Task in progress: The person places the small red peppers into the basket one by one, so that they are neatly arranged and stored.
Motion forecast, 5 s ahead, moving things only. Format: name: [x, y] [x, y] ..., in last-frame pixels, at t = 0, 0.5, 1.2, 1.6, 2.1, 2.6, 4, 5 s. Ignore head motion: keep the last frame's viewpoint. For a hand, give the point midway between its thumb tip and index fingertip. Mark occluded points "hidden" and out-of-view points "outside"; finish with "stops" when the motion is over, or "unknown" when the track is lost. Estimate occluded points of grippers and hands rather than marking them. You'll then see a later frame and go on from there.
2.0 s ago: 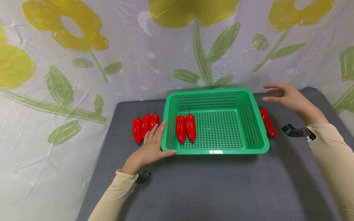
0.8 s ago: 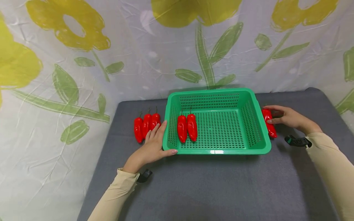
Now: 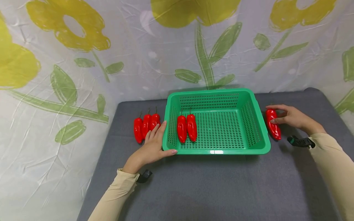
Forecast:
small red pepper: [273, 124] [275, 119] [269, 107] [254, 106] [232, 112] [220, 118] [207, 126] [202, 127]
right hand: [264, 115] [266, 110] [258, 96] [244, 96] [223, 104] [211, 109] [199, 118] [194, 118]

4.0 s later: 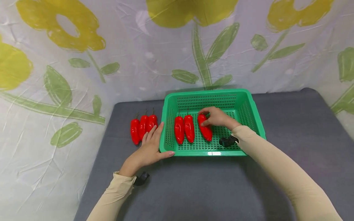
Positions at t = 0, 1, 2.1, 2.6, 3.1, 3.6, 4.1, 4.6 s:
right hand: [196, 119] [192, 119] [197, 114] [217, 105] [242, 112] [253, 133] stops

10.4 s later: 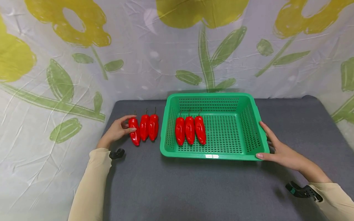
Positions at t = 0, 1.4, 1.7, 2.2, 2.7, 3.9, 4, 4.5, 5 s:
small red pepper: [134, 131] [145, 114] [156, 113] [177, 110] [194, 111] [208, 123] [209, 123] [211, 125] [211, 127]
left hand: [133, 123] [143, 104] [154, 102] [176, 99] [194, 100] [207, 113] [209, 113] [210, 115] [211, 117]

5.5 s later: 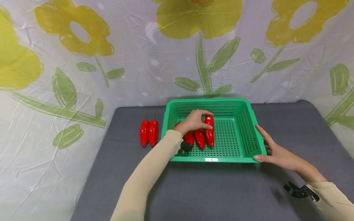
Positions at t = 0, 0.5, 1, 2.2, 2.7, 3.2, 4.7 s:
left hand: [210, 121] [209, 123] [207, 123] [206, 124] [205, 115] [170, 106] [140, 125]

